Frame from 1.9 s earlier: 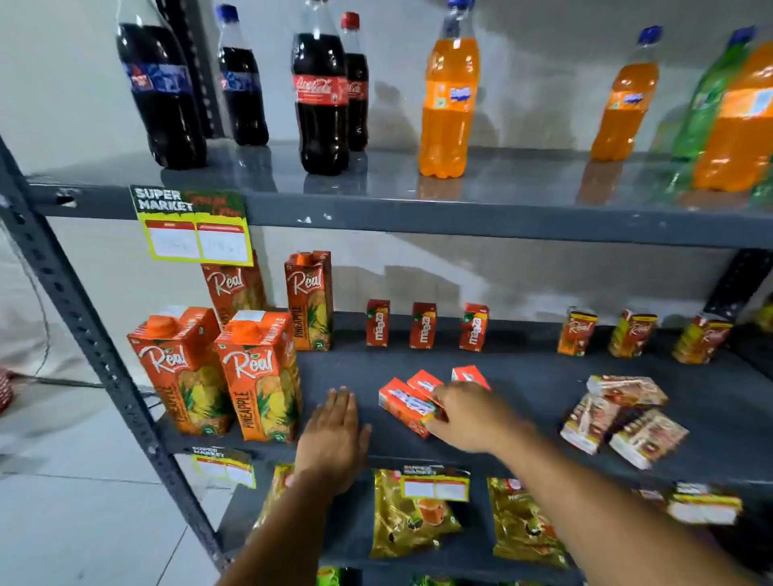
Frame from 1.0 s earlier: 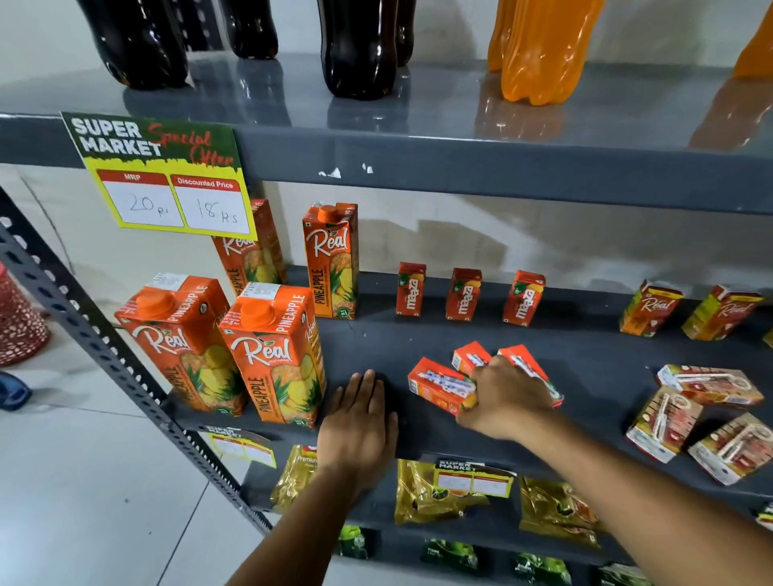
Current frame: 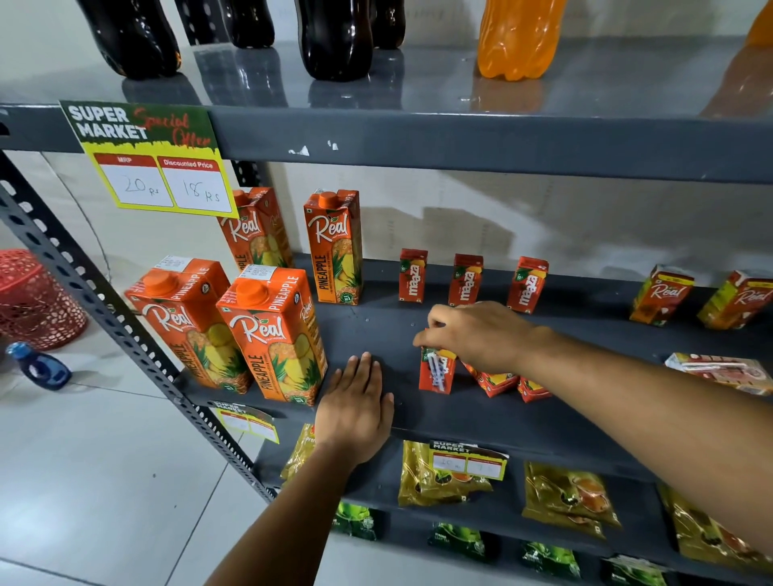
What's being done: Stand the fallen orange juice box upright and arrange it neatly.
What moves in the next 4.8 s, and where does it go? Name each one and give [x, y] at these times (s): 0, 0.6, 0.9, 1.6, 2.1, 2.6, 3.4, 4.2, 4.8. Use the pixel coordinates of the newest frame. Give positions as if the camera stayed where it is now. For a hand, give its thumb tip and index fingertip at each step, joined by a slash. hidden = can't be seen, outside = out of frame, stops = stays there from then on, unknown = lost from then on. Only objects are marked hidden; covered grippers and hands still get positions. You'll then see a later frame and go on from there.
orange Maaza juice box: [493, 379] [493, 379] [493, 379] [493, 379] [478, 361] [497, 360] [492, 353] stops
orange Maaza juice box: [534, 388] [534, 388] [534, 388] [534, 388] [534, 388] [534, 388] [534, 388] [536, 369] [552, 357]
right hand: [456, 347]/[413, 330] [446, 357]/[425, 338] [442, 370]/[421, 337] [471, 339]/[475, 315] [476, 392]/[490, 359] [491, 344]/[512, 325] [494, 349]/[482, 312] [523, 381]/[552, 365] [540, 336]/[536, 316]

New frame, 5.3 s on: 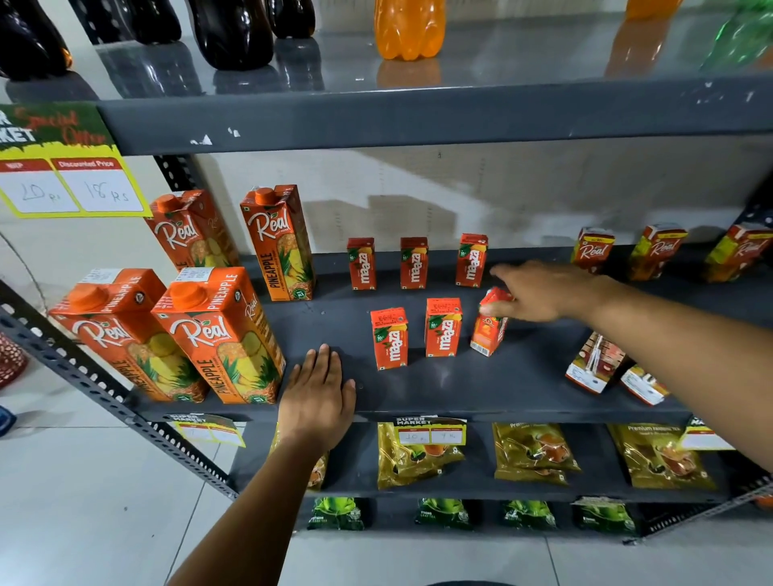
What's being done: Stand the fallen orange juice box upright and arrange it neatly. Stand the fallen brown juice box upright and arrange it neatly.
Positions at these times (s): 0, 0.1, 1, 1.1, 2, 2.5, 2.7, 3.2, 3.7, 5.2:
small brown Real juice box: [645, 315] [646, 316] [652, 317] [661, 319] [685, 275] [733, 301] [728, 307] [722, 305] [737, 319] hidden
small brown Real juice box: [645, 384] [645, 384] [645, 384] [645, 384] [645, 384] [645, 384] [645, 384] [645, 384] [645, 384] [687, 326]
left hand: [348, 378]/[330, 352] [349, 378]/[330, 353] [527, 430]/[506, 390] [568, 405]/[538, 372] [562, 396]/[526, 374] [561, 396]/[525, 374] [562, 395]/[525, 373] [564, 396]/[526, 372] [565, 395]/[526, 371] [581, 388]/[540, 357]
right hand: [483, 308]/[495, 276] [475, 303]/[507, 304] [682, 313]/[678, 291] [701, 321]/[686, 298] [662, 297]/[670, 274] [718, 308]/[730, 259] [751, 305]/[695, 280] [707, 293]/[734, 286] [711, 304]/[759, 296] [740, 315]/[672, 286]

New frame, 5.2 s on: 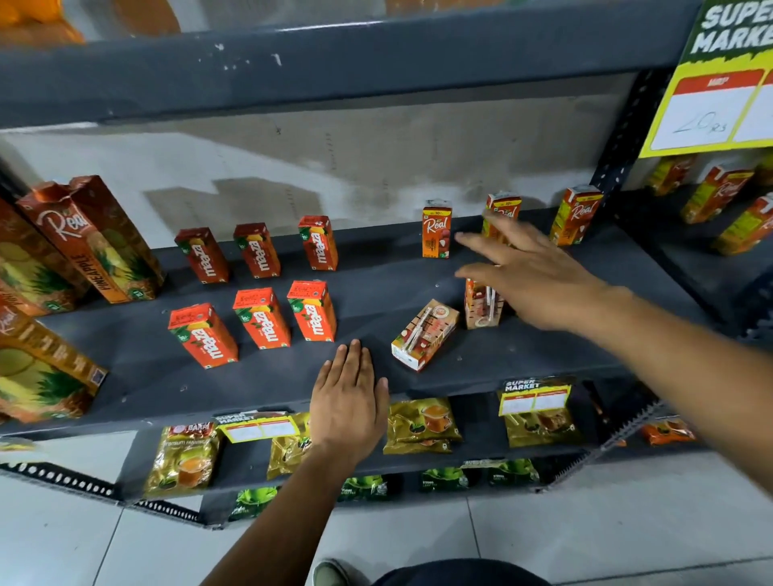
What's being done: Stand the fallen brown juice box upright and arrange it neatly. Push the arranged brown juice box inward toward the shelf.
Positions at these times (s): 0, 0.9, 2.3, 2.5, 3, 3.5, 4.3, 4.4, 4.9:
small brown Real juice box: [483, 302] [482, 303] [486, 299] [486, 299] [486, 299] [486, 299] [493, 296] [493, 297] [504, 290]
small brown Real juice box: [425, 335] [425, 335] [591, 283] [590, 283] [605, 296] [597, 291] [596, 288] [592, 285] [566, 278]
left hand: [382, 375]/[362, 346] [375, 382]/[354, 355] [412, 359]/[389, 331] [412, 359]/[389, 330] [412, 359]/[389, 330] [412, 358]/[389, 330] [488, 258]/[484, 269] [489, 258]/[485, 269] [516, 256]/[513, 269]
right hand: [516, 288]/[456, 265] [460, 278]/[498, 268] [569, 281]/[605, 268] [588, 276]/[618, 233] [575, 256]/[592, 244] [578, 256]/[593, 252] [595, 246]/[591, 254] [594, 244]/[591, 251] [563, 242]/[557, 247]

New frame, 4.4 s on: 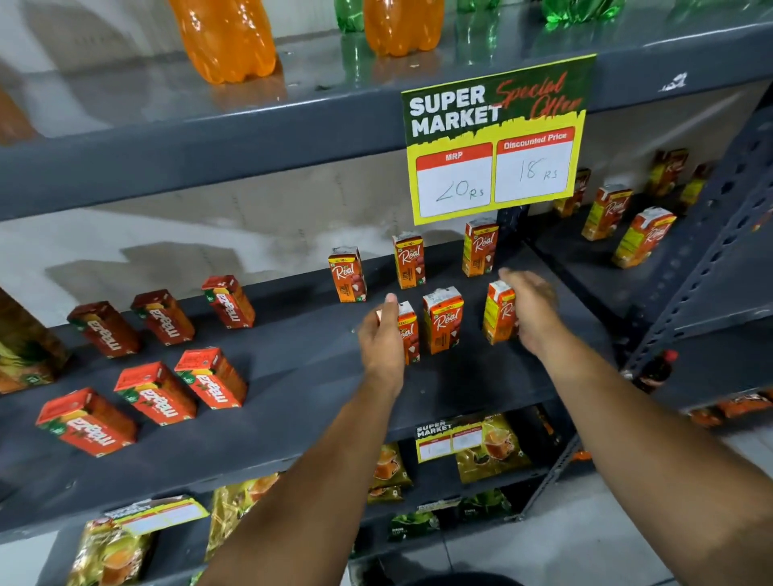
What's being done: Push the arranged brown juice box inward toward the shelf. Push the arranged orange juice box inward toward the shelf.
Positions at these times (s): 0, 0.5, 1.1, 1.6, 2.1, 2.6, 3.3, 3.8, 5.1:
small brown Real juice box: [442, 320] [449, 318] [450, 316] [452, 319] [465, 341] [484, 361] stops
small brown Real juice box: [406, 333] [420, 324] [418, 325] [417, 326] [429, 351] [445, 369] [444, 371] stops
small brown Real juice box: [500, 312] [473, 308] [475, 311] [480, 308] [496, 332] [515, 351] stops
left hand: [390, 297]/[393, 307] [419, 292]/[420, 304] [443, 342]/[422, 315] [443, 344]/[424, 315] [463, 374]/[447, 348] [476, 389]/[459, 363] [482, 398]/[456, 358] [411, 375]/[404, 348] [83, 382]/[91, 393]
right hand: [497, 270]/[497, 278] [469, 271]/[467, 275] [472, 270]/[474, 282] [504, 266]/[476, 275] [525, 295]/[491, 308] [541, 308]/[503, 325] [548, 311]/[501, 325] [612, 332]/[559, 329] [199, 340]/[199, 353]

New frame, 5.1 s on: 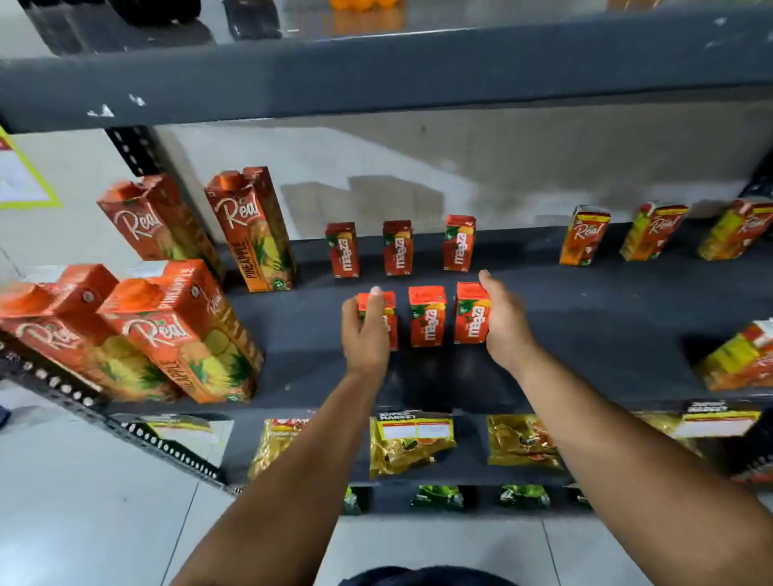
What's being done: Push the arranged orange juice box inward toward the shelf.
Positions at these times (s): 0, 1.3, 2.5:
orange Maaza juice box: [380, 319] [391, 361] [392, 370]
orange Maaza juice box: [426, 317] [431, 362] [431, 369]
orange Maaza juice box: [473, 313] [469, 363] [474, 366]
left hand: [378, 291]/[381, 302] [396, 333]/[399, 336] [365, 332]/[378, 321]
right hand: [475, 272]/[461, 285] [477, 323]/[464, 341] [522, 320]/[492, 315]

